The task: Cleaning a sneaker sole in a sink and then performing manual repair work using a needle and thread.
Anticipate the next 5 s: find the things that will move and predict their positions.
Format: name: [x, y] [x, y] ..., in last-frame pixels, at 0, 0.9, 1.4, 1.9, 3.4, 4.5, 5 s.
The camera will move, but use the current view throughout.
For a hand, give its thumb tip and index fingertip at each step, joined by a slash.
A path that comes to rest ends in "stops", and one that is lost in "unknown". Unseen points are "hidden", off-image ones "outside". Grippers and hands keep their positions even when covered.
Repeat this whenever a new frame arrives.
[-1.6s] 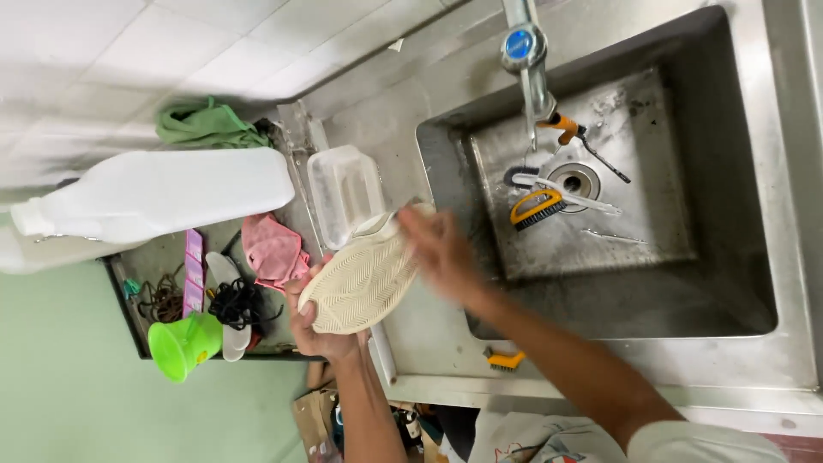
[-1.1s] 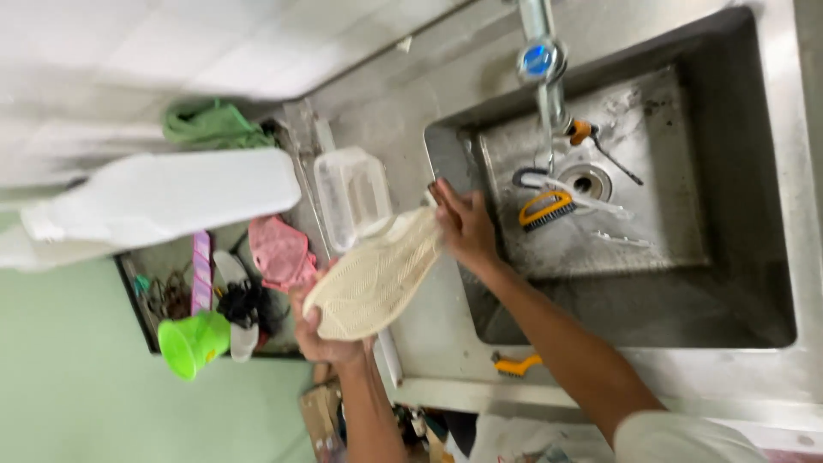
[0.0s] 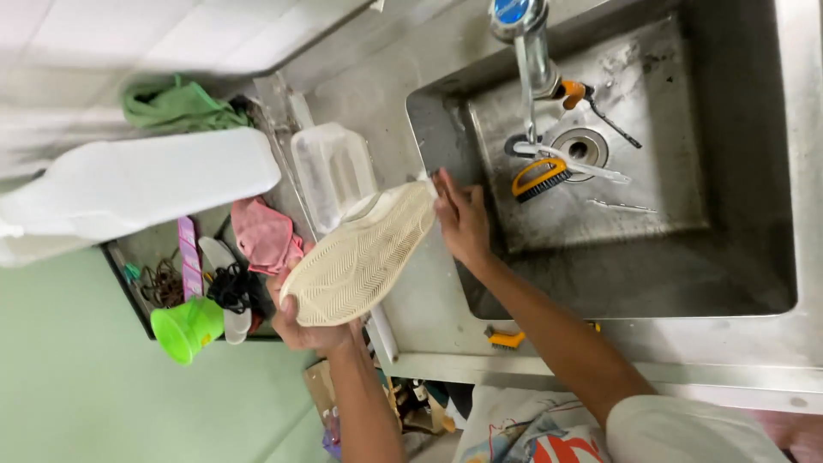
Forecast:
cream white sneaker: [359, 257] [362, 263] [362, 261] [368, 276] [359, 277] [372, 265] [366, 265]
wooden block scrub brush: [441, 195] [434, 236] [401, 288] [417, 218] [389, 237] [442, 174] [450, 214]
left hand: [285, 295]/[284, 267] [289, 307]/[289, 281] [293, 309]/[293, 287] [318, 326]/[315, 302] [306, 320]/[304, 294] [306, 318]/[305, 291] [298, 321]/[298, 292]
right hand: [442, 203]/[446, 172] [435, 253]/[438, 223] [393, 310]/[388, 275] [416, 232]/[417, 196] [386, 249]/[366, 244] [431, 184]/[432, 161] [440, 219]/[448, 192]

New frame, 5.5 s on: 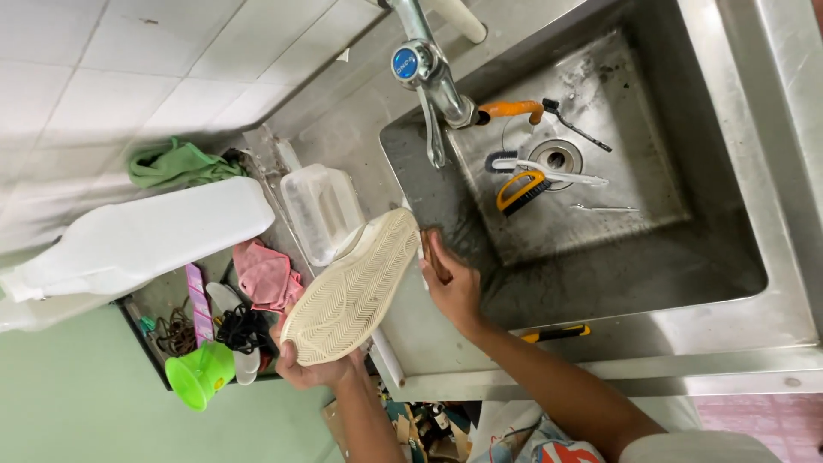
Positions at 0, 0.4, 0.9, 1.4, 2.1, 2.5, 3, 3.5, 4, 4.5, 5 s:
cream white sneaker: [352, 289] [356, 290] [361, 291] [364, 289] [360, 291] [358, 293] [356, 303] [355, 298] [361, 298] [361, 296] [345, 388]
wooden block scrub brush: [435, 258] [425, 283] [429, 281] [411, 325] [413, 275] [418, 246] [381, 275] [389, 249] [407, 222] [428, 180] [382, 193]
left hand: [284, 345]/[288, 320] [288, 346]/[288, 319] [298, 349]/[295, 325] [311, 346]/[307, 324] [306, 345]/[302, 321] [307, 347]/[304, 325] [319, 355]/[315, 329] [316, 350]/[312, 324] [313, 349]/[307, 322] [314, 351]/[307, 325] [288, 456]/[273, 433]
right hand: [422, 264]/[434, 236] [419, 290]/[426, 264] [417, 302]/[421, 281] [407, 351]/[401, 339] [406, 298]/[403, 277] [409, 257]/[409, 232] [372, 300]/[365, 276] [381, 275]/[373, 254] [400, 239]/[394, 220] [425, 193]/[427, 173] [382, 203]/[378, 175]

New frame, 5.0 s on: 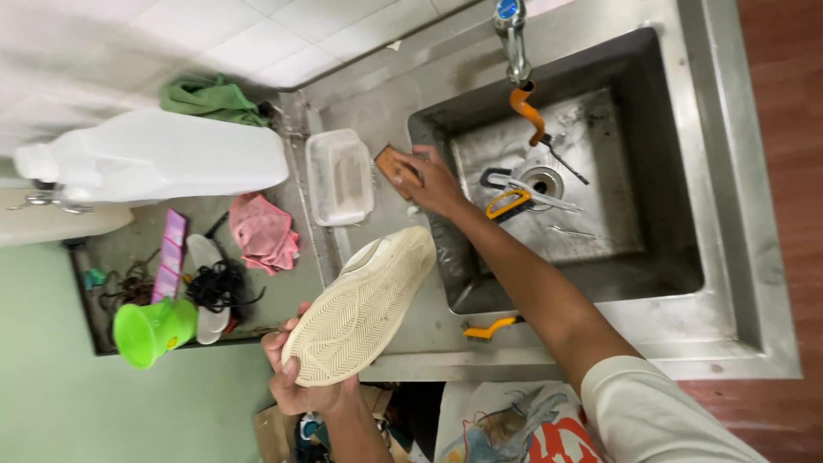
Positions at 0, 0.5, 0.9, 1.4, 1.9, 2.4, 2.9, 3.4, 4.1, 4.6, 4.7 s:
cream white sneaker: [360, 309] [515, 245] [523, 239] [517, 243] [515, 240] [515, 239] [511, 241] [505, 243] [522, 239] [523, 255] [517, 262]
orange faucet hose: [527, 113] [520, 107] [552, 120] [547, 125] [540, 122] [552, 120] [563, 118] [570, 116] [549, 120] [538, 105] [538, 105]
left hand: [296, 361]/[287, 337] [490, 252]/[481, 236] [505, 243]/[500, 234] [486, 251]/[487, 238] [476, 239]/[483, 229] [476, 237]/[485, 226] [475, 237]/[485, 229] [472, 237]/[480, 230] [483, 241]/[485, 229] [457, 275]/[434, 254] [450, 276]/[427, 254]
right hand: [400, 175]/[400, 152] [536, 128]/[537, 120] [598, 177]/[599, 172] [591, 191]/[600, 186] [586, 201]/[588, 198] [586, 207]/[588, 206] [584, 216]/[581, 214] [575, 220]/[570, 218] [587, 212]/[585, 208] [571, 264]/[571, 202] [562, 273]/[570, 217]

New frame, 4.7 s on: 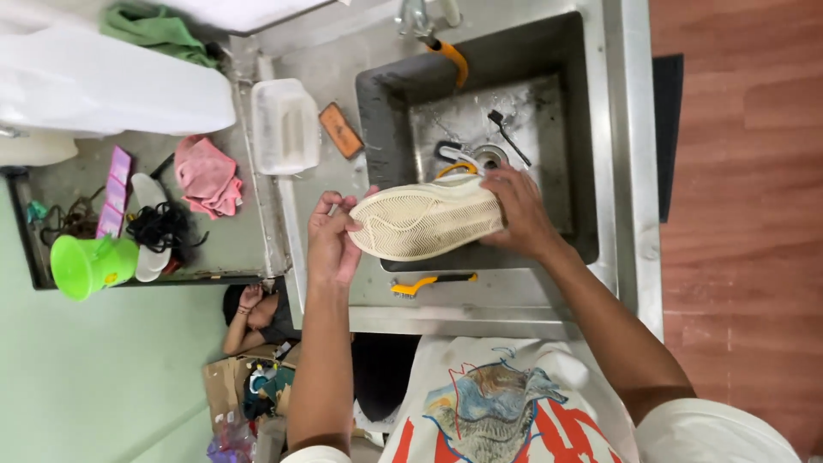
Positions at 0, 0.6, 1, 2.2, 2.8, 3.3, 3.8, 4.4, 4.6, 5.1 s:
cream white sneaker: [427, 220] [452, 206] [478, 197] [291, 253] [289, 239] [292, 248] [282, 256] [279, 252] [276, 252] [270, 254]
slim yellow and black wire brush: [433, 279] [433, 279] [433, 279] [433, 279] [431, 280] [497, 155] [491, 145] [474, 135] stops
left hand: [361, 226]/[340, 203] [340, 204]/[377, 132] [443, 198]/[421, 108] [256, 258]/[228, 271] [254, 243]/[219, 252] [266, 258]/[237, 267] [242, 266]/[219, 278] [240, 264]/[214, 272] [237, 270]/[223, 276] [252, 261]/[238, 248]
right hand: [470, 236]/[481, 184] [491, 251]/[536, 202] [505, 244]/[564, 211] [507, 249]/[510, 241] [442, 299]/[426, 266] [501, 164]/[507, 164] [499, 149]/[497, 159] [486, 136]/[484, 133] [481, 172]/[486, 171] [378, 140]/[359, 126]

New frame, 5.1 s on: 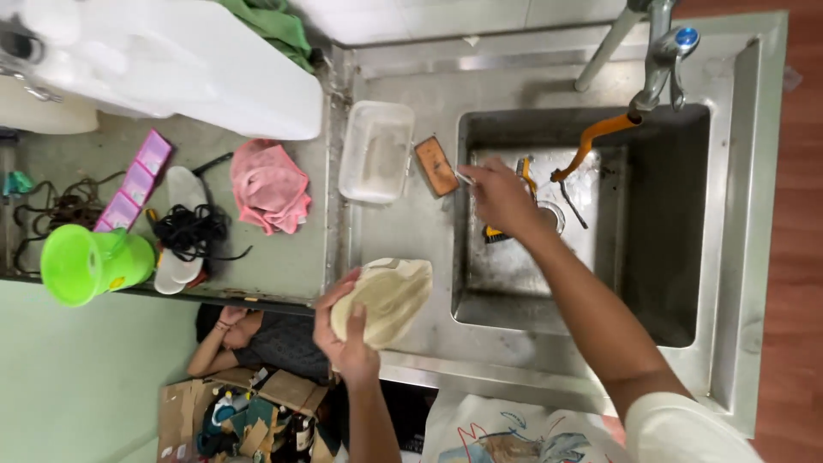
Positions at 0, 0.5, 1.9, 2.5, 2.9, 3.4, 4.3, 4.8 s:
cream white sneaker: [383, 301] [372, 308] [416, 235] [416, 236] [415, 238] [416, 241] [578, 452] outside
thin white needle pick tool: [460, 176] hidden [458, 275] [457, 265] [461, 266] [465, 267] outside outside
left hand: [362, 306]/[348, 289] [346, 296]/[353, 277] [372, 198]/[368, 200] [376, 201]/[369, 196] [375, 201]/[370, 197] [375, 206]/[369, 203] [448, 425]/[421, 397] outside/[506, 424]
right hand: [475, 186]/[458, 168] [400, 164]/[387, 159] [457, 270]/[447, 244] [454, 259]/[447, 233] [452, 265]/[441, 241] [463, 268]/[453, 244] outside outside

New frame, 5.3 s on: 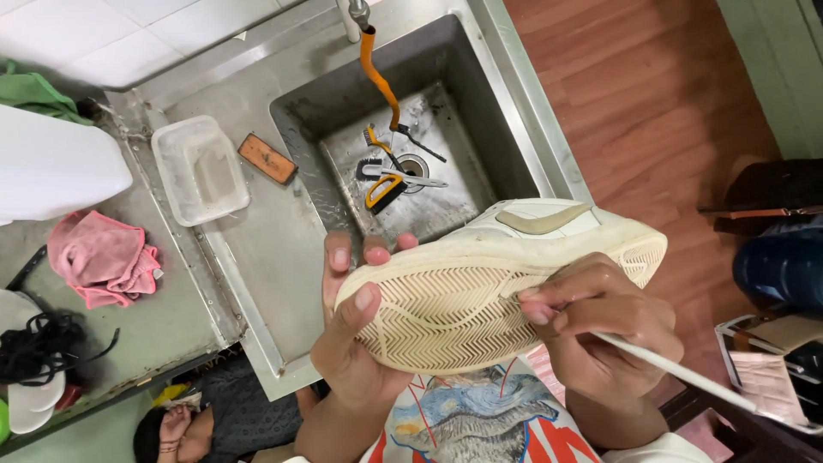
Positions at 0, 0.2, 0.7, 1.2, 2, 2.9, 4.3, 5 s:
cream white sneaker: [495, 286] [491, 291] [494, 307] [497, 308] [501, 307] [502, 303] [502, 296] [629, 250]
thin white needle pick tool: [662, 364] [667, 325] [664, 327] [669, 360] [663, 361] [660, 355] [683, 325] outside
left hand: [372, 295]/[342, 270] [374, 291]/[349, 269] [375, 289]/[357, 265] [372, 293]/[357, 266] [380, 293]/[361, 265] [381, 290]/[362, 264] [403, 287]/[378, 261] [501, 242]/[467, 223]
right hand: [535, 307]/[558, 327] [526, 296]/[558, 313] [536, 300]/[574, 319] [533, 307]/[576, 339] [530, 312]/[567, 338] [531, 308]/[563, 337] [549, 289]/[586, 318] [657, 273]/[726, 303]

